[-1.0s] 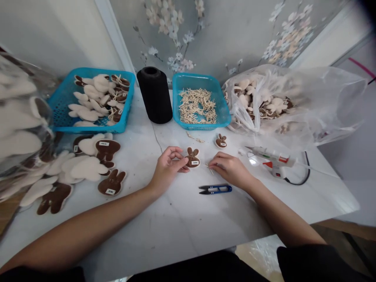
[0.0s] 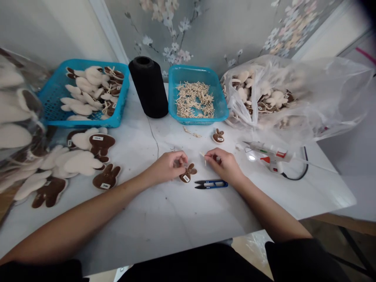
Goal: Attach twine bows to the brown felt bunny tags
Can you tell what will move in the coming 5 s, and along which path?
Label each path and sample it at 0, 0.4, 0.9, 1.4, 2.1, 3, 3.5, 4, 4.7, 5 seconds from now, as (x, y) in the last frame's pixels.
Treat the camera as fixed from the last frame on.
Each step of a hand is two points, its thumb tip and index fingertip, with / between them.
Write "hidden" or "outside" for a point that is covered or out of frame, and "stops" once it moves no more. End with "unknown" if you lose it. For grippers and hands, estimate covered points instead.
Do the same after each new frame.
twine bow: (204, 158) (201, 161) (211, 160) (206, 160) (197, 169) (194, 171) (195, 170) (194, 171) (194, 171) (193, 175)
left hand: (187, 169)/(188, 164) (202, 171)/(200, 176) (185, 155)/(182, 162) (192, 185)/(193, 167) (196, 183)/(191, 169) (199, 185)/(190, 171) (199, 185)/(191, 170) (198, 184)/(190, 169) (199, 185)/(190, 170) (185, 166)/(184, 146)
right hand: (207, 158)/(206, 159) (204, 165)/(205, 168) (213, 159)/(213, 162) (211, 162)/(208, 163) (201, 170)/(198, 172) (198, 171)/(196, 174) (198, 171)/(197, 173) (200, 171)/(198, 172) (196, 170)/(195, 173) (202, 169)/(204, 153)

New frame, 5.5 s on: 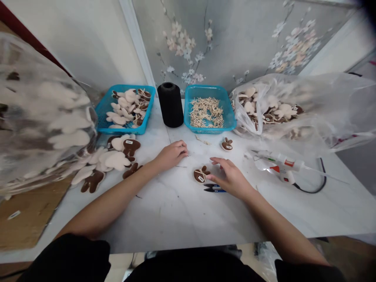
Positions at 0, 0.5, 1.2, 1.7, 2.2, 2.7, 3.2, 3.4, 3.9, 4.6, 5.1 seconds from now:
brown felt bunny tag: (201, 175) (201, 175) (201, 175) (201, 175) (201, 175) (201, 175) (201, 175) (202, 174) (208, 167) (208, 169) (208, 164)
twine bow: (202, 173) (202, 173) (202, 173) (202, 173) (202, 173) (202, 173) (202, 173) (203, 172) (209, 166) (208, 167) (209, 163)
left hand: (188, 154)/(188, 156) (191, 163)/(192, 163) (104, 202)/(103, 206) (132, 204)/(136, 204) (71, 216)/(73, 216) (93, 197)/(87, 193) (141, 169)/(138, 166) (195, 181)/(191, 166) (210, 175)/(205, 172) (211, 177)/(202, 174) (211, 169)/(205, 170)
right hand: (209, 177)/(211, 160) (211, 177)/(212, 161) (211, 185)/(211, 169) (213, 184)/(213, 169) (214, 184)/(214, 170) (216, 184)/(215, 170) (207, 182)/(208, 165) (206, 179)/(206, 165) (210, 171)/(207, 164) (211, 168)/(209, 169) (224, 156)/(219, 159)

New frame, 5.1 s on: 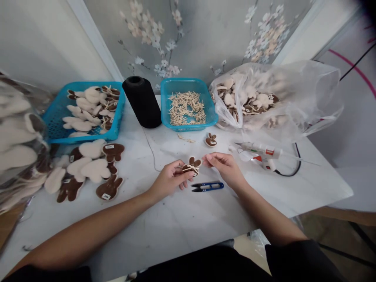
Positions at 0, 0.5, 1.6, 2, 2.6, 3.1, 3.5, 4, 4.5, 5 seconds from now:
brown felt bunny tag: (191, 168) (182, 149) stops
brown felt bunny tag: (211, 140) (211, 139) (194, 170) (194, 171) (193, 173) (191, 172) (195, 175) (196, 173) (193, 168) (196, 171)
twine bow: (193, 167) (183, 147) stops
white hot glue gun: (262, 153) (262, 153) (262, 153) (262, 153) (262, 153) (262, 153) (262, 153) (262, 153) (262, 153) (265, 168)
left hand: (195, 173)/(190, 173) (182, 157)/(174, 147) (194, 173)/(191, 174) (193, 174)/(191, 173) (194, 173)/(191, 171) (192, 169)/(190, 169) (192, 170)/(193, 169) (194, 169)/(194, 170) (192, 171)/(188, 170) (193, 173)/(189, 174)
right hand: (207, 157)/(203, 160) (207, 155)/(209, 140) (196, 172)/(198, 164) (194, 174)/(195, 173) (195, 174)/(196, 173) (193, 172)/(195, 171) (198, 171)/(198, 172) (198, 166)/(197, 169) (261, 170)/(276, 173) (248, 172)/(253, 178)

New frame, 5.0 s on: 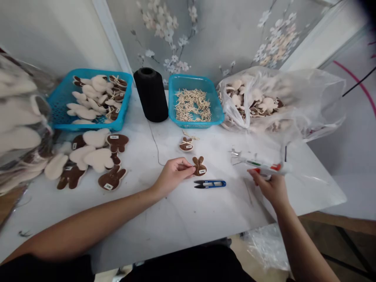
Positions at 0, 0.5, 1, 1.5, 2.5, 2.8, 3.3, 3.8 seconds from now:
brown felt bunny tag: (199, 167) (200, 169) (201, 169) (201, 169) (198, 168) (190, 161) (186, 157) (186, 155)
white hot glue gun: (267, 168) (236, 164) (235, 165) (235, 166) (265, 154) stops
left hand: (197, 169)/(192, 170) (199, 169)/(194, 172) (199, 169)/(194, 172) (199, 168)/(194, 170) (195, 167)/(192, 168) (187, 160)/(183, 161) (182, 156)/(179, 156) (182, 155)/(179, 156)
right hand: (249, 172)/(254, 178) (230, 175)/(241, 185) (231, 176)/(244, 186) (232, 177)/(244, 187) (249, 173)/(263, 177) (200, 137)/(196, 138) (198, 120)/(197, 117) (200, 116)/(200, 114)

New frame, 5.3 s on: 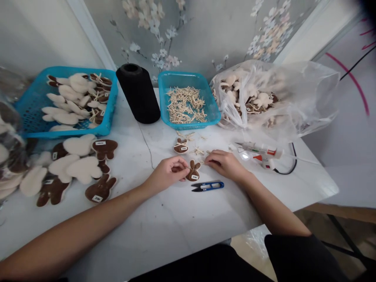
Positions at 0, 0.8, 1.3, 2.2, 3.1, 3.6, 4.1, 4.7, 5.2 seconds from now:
brown felt bunny tag: (193, 172) (194, 177) (194, 177) (197, 176) (198, 177) (198, 180) (197, 173) (195, 170) (195, 175)
twine bow: (205, 159) (196, 173) (195, 172) (197, 170) (200, 172) (200, 176) (201, 168) (200, 168) (199, 171)
left hand: (192, 170)/(190, 170) (193, 173)/(194, 175) (194, 172)/(196, 174) (193, 172)/(195, 172) (193, 177)/(199, 177) (196, 177)/(198, 181) (203, 185)/(201, 169) (197, 175)/(200, 167) (196, 177)/(200, 173)
right hand: (208, 162)/(206, 165) (202, 173)/(199, 175) (201, 172)/(200, 176) (201, 174)/(201, 150) (204, 176)/(201, 150) (204, 178)/(200, 150) (204, 171)/(204, 147) (203, 168)/(201, 151) (202, 173)/(200, 151)

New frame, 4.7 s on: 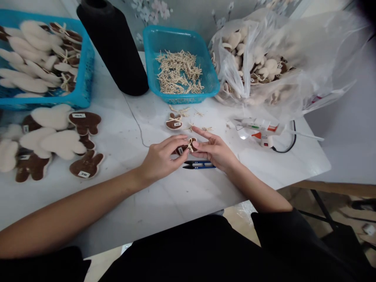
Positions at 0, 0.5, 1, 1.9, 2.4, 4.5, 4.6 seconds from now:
brown felt bunny tag: (186, 147) (185, 152) (186, 147) (182, 140) (279, 56) hidden hidden
twine bow: (190, 145) (189, 148) (189, 144) (185, 138) (287, 55) hidden hidden
small bunch of twine bows: (193, 128) (193, 128) (193, 128) (193, 128) (193, 128) (179, 132) (179, 131)
left hand: (187, 152)/(191, 144) (186, 154)/(191, 149) (186, 153)/(188, 142) (182, 148)/(178, 138) (274, 69)/(274, 51) (174, 125)/(173, 118) (174, 124)/(174, 118)
right hand: (194, 145)/(192, 128) (192, 149)/(192, 127) (195, 142)/(199, 124) (218, 124)/(215, 127) (241, 128)/(238, 132) (237, 57)/(237, 66) (245, 57)/(246, 59)

